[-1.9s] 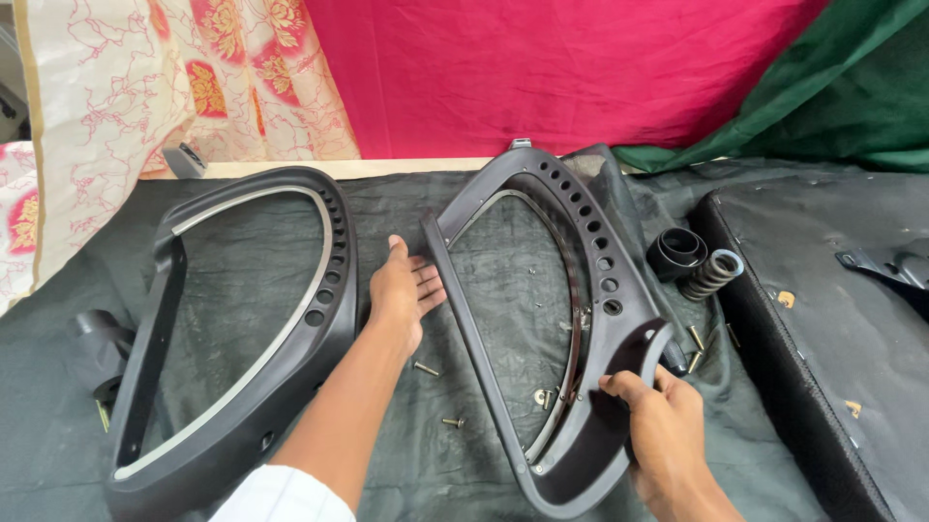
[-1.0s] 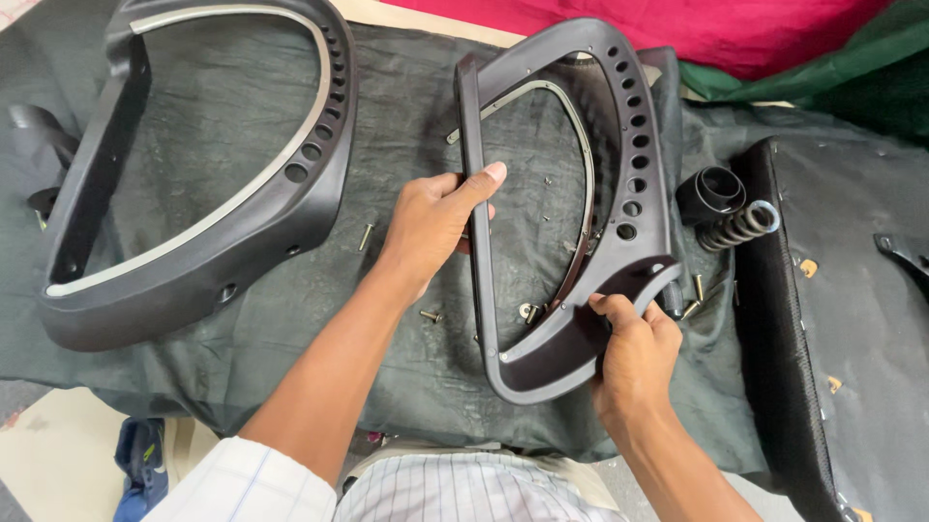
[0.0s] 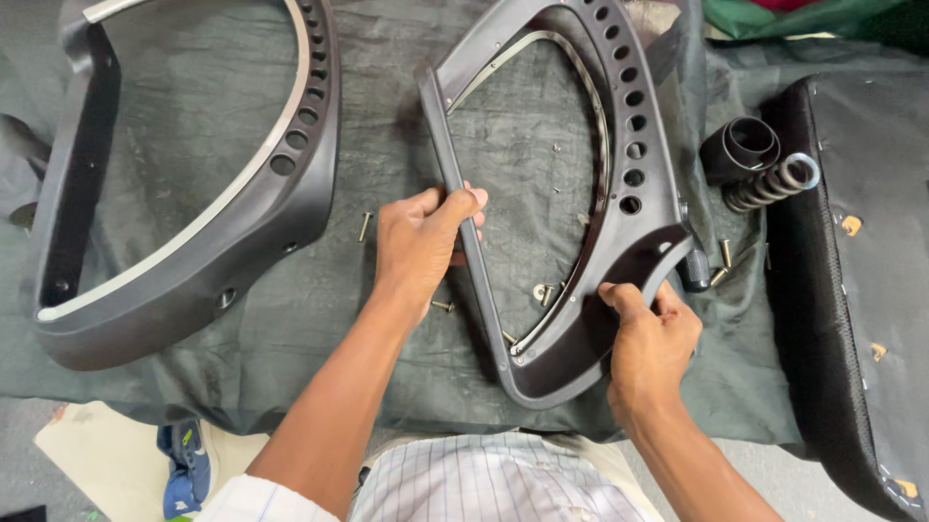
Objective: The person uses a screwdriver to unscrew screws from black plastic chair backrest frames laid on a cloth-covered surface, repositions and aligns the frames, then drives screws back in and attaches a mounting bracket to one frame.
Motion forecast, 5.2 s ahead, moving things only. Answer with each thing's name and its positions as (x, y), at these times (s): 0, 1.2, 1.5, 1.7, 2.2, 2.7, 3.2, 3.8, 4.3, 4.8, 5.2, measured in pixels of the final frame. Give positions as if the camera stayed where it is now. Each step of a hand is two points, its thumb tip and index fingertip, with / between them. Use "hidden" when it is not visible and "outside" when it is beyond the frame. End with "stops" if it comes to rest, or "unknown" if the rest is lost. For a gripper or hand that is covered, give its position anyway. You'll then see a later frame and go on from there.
left hand: (479, 195)/(481, 203) (473, 196)/(478, 212) (472, 205)/(466, 234) (477, 288)/(459, 319) (487, 306)/(516, 354) (463, 297)/(526, 336) (462, 298)/(525, 335) (463, 290)/(536, 330) (468, 294)/(529, 330) (524, 341)/(535, 334) (520, 353)/(515, 320)
right hand: (614, 293)/(608, 291) (610, 291)/(605, 291) (611, 291)/(603, 288) (610, 285)/(603, 283) (620, 276)/(616, 273) (627, 272)/(625, 269) (625, 273)/(622, 274) (625, 271)/(624, 271) (624, 272)/(624, 274) (624, 273)/(621, 269) (717, 231)/(705, 266)

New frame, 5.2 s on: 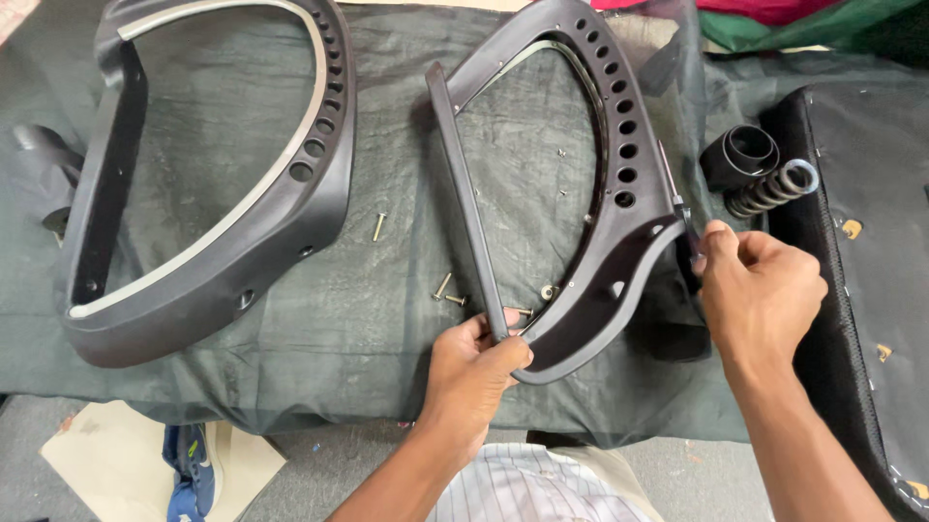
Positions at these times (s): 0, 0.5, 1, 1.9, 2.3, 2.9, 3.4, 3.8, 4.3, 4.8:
black-handled screwdriver: (690, 239) (695, 213) (668, 245) (632, 369) (635, 377) outside outside outside outside outside
left hand: (527, 350)/(521, 320) (520, 339)/(515, 321) (527, 341)/(522, 324) (531, 349)/(526, 318) (530, 351)/(526, 325) (498, 304)/(520, 328) (495, 307)/(517, 331) (497, 305)/(515, 329) (489, 302)/(509, 325) (486, 302)/(509, 325)
right hand: (717, 232)/(706, 266) (690, 241)/(718, 235) (671, 286)/(675, 294) (663, 406)/(668, 370) (658, 398)/(662, 347) (601, 353)/(667, 251) (590, 355)/(644, 262) (585, 358)/(642, 267) (599, 350)/(679, 259) (580, 369)/(650, 281)

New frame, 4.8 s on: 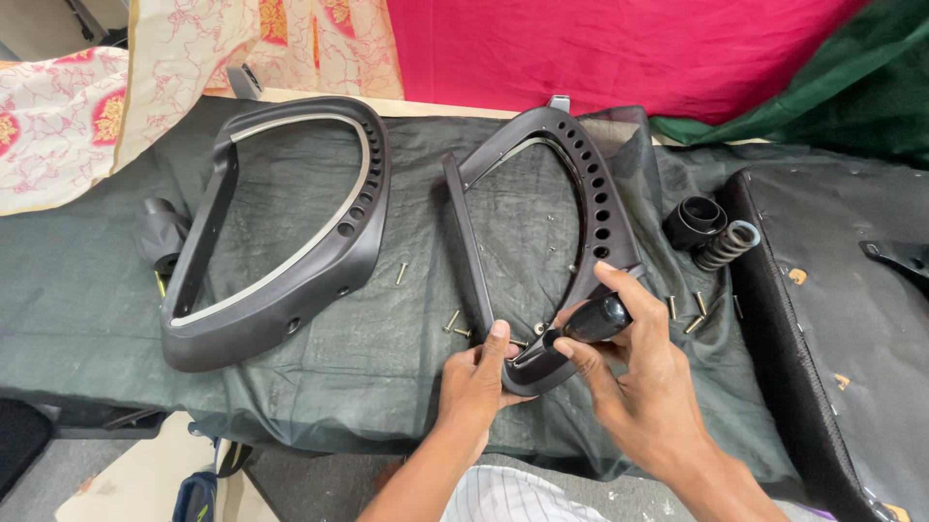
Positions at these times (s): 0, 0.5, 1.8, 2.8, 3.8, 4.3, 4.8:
black-handled screwdriver: (572, 329) (559, 316) (553, 313) (548, 309) (545, 311) (555, 320) (551, 317)
right hand: (566, 350)/(607, 271) (549, 341)/(554, 268) (534, 334)/(539, 267) (534, 322)/(540, 257) (527, 319)/(549, 257) (538, 333)/(550, 281) (536, 336)/(547, 275)

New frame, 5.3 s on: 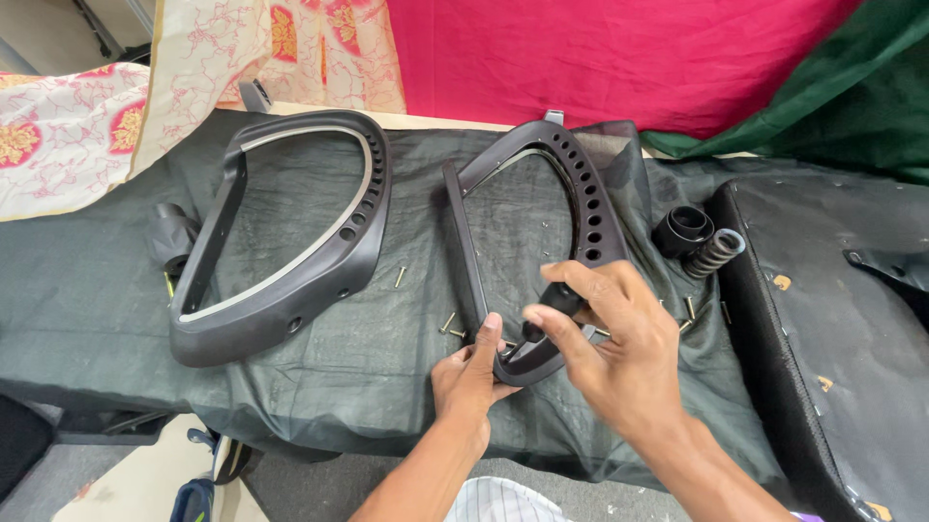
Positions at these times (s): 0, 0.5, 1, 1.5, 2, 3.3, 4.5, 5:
black-handled screwdriver: (547, 310) (539, 320) (657, 332) (624, 394) (633, 391) (644, 372) (646, 368) (638, 369)
curved silver trim strip: (572, 206) (576, 205) (581, 207) (591, 208) (581, 197) (560, 204) (564, 202) (571, 209)
left hand: (492, 319)/(504, 350) (494, 318)/(505, 348) (493, 320)/(503, 350) (502, 331)/(523, 356) (578, 271)/(571, 270) (585, 282)/(582, 296) (596, 285)/(583, 309) (579, 305)/(591, 310)
right hand: (538, 315)/(553, 272) (537, 344)/(522, 281) (678, 245)/(694, 229) (586, 309)/(597, 324) (613, 314)/(614, 326) (623, 317)/(627, 319) (619, 306)/(619, 313) (614, 304)/(624, 314)

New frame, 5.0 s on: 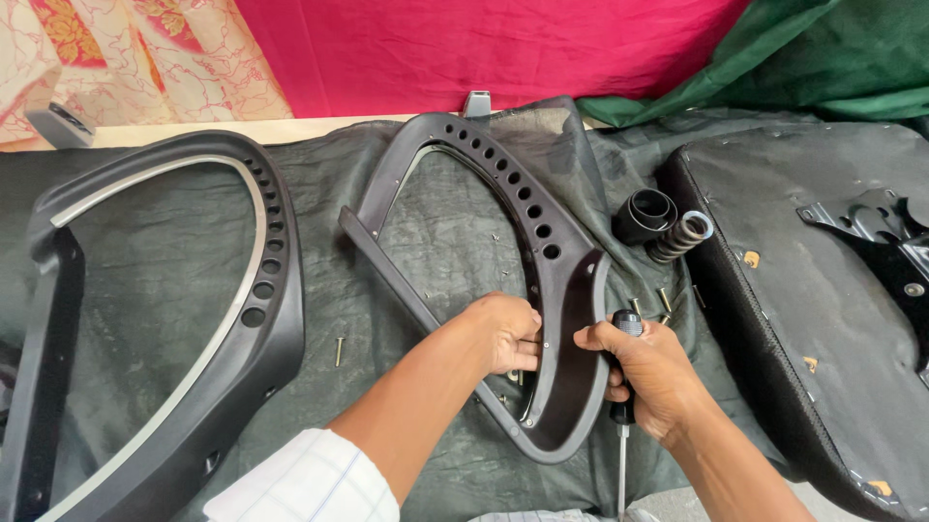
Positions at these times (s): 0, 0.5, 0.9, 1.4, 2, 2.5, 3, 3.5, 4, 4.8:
black plastic chair frame with holes: (560, 238) (555, 239) (550, 234) (552, 233) (557, 233) (556, 226) (558, 214) (555, 208) (546, 205) (547, 214)
black-handled screwdriver: (623, 410) (620, 409) (615, 403) (620, 402) (610, 406) (615, 395) (631, 370) (650, 353) (618, 410) (640, 391)
curved silver trim strip: (509, 210) (504, 213) (499, 209) (501, 205) (504, 199) (503, 196) (503, 189) (496, 189) (393, 155) (383, 189)
left hand: (537, 320)/(549, 321) (531, 325)/(541, 321) (529, 330)/(547, 325) (531, 343)/(528, 341) (534, 324)/(539, 332) (530, 328)/(544, 329) (547, 315)/(558, 323) (565, 283)/(571, 284) (494, 188)/(491, 192) (577, 296)/(590, 295)
right hand: (583, 335)/(597, 346) (583, 338)/(590, 344) (578, 333)/(590, 339) (578, 331)/(590, 338) (572, 330)/(582, 339) (581, 319)/(584, 329) (600, 298)/(608, 308) (623, 291)/(619, 288) (629, 267)/(604, 272) (657, 257)/(632, 268)

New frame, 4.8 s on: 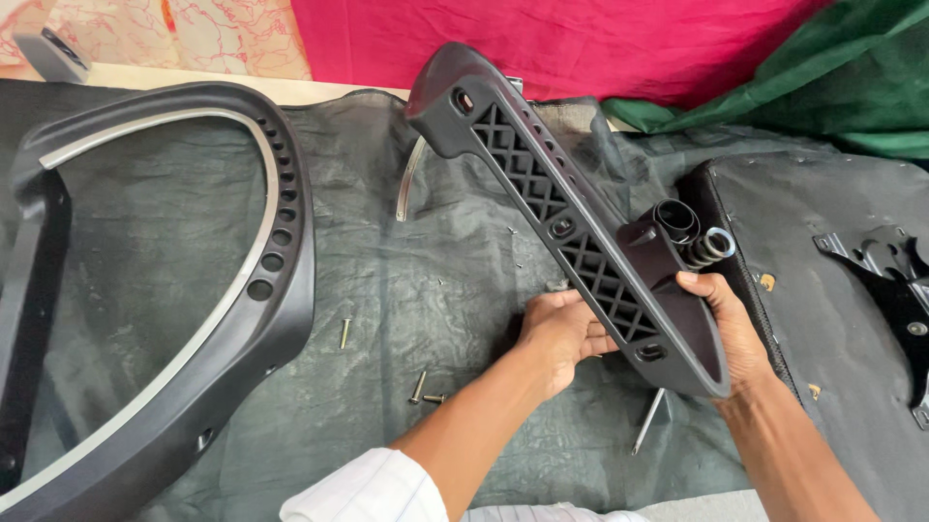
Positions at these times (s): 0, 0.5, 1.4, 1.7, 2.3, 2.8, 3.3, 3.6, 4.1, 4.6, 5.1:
black plastic chair frame with holes: (576, 218) (599, 208) (601, 208) (601, 201) (591, 198) (595, 203) stops
black-handled screwdriver: (652, 410) (656, 411) (665, 410) (679, 419) (681, 423) (777, 327) (737, 261) (724, 268) (723, 268) (712, 261) (694, 254)
curved silver trim strip: (411, 170) (508, 175) (503, 158) (532, 175) stops
left hand: (599, 306)/(613, 307) (617, 295)/(628, 295) (616, 303)/(628, 292) (612, 292)/(609, 297) (614, 274)/(623, 306) (617, 288)/(615, 308) stops
right hand: (689, 277)/(656, 283) (694, 277)/(658, 279) (700, 271)/(661, 280) (694, 271)/(657, 280) (670, 272)/(660, 281) (788, 276)/(781, 236) (756, 235)/(820, 201) (732, 255)/(792, 221) (729, 256)/(789, 220) (690, 256)/(807, 164) (672, 245)/(726, 173)

